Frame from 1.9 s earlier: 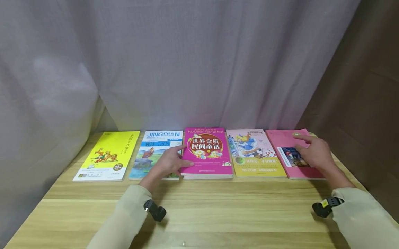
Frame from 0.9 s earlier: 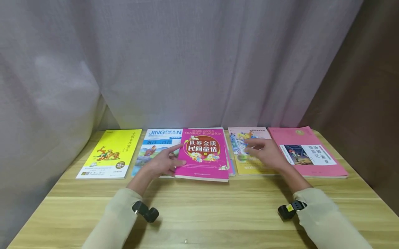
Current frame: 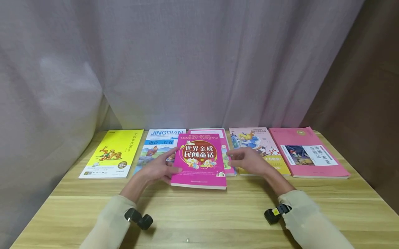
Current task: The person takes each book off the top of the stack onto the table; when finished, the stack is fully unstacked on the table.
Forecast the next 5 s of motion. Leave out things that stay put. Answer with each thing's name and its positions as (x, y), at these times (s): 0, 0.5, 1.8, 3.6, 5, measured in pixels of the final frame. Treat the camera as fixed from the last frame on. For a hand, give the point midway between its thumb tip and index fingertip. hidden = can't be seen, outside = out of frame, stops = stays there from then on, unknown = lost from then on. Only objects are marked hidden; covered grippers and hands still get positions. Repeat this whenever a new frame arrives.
magenta folk tales book with round red emblem: (200, 160) (196, 163) (149, 158) (85, 223) (83, 218)
left hand: (188, 157) (183, 159) (135, 157) (69, 222) unknown

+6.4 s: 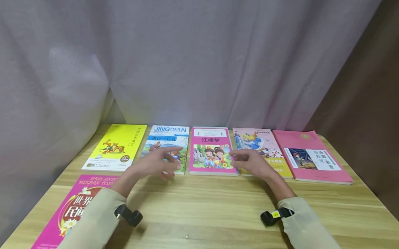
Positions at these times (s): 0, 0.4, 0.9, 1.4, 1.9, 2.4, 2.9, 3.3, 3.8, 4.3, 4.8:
pink and white book with two cartoon children: (211, 150) (211, 150) (212, 150) (211, 150) (212, 150) (212, 150) (212, 150) (211, 150) (208, 155) (209, 157) (205, 157)
left hand: (189, 158) (201, 151) (203, 151) (204, 158) (205, 161) (204, 160) (203, 160) (201, 162) (197, 154) (198, 153) (195, 150)

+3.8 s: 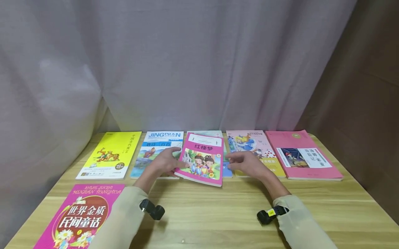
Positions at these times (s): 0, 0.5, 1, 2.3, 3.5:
pink and white book with two cartoon children: (202, 158) (203, 160) (199, 160) (161, 183) (149, 219)
left hand: (192, 157) (193, 157) (189, 153) (145, 178) (132, 225)

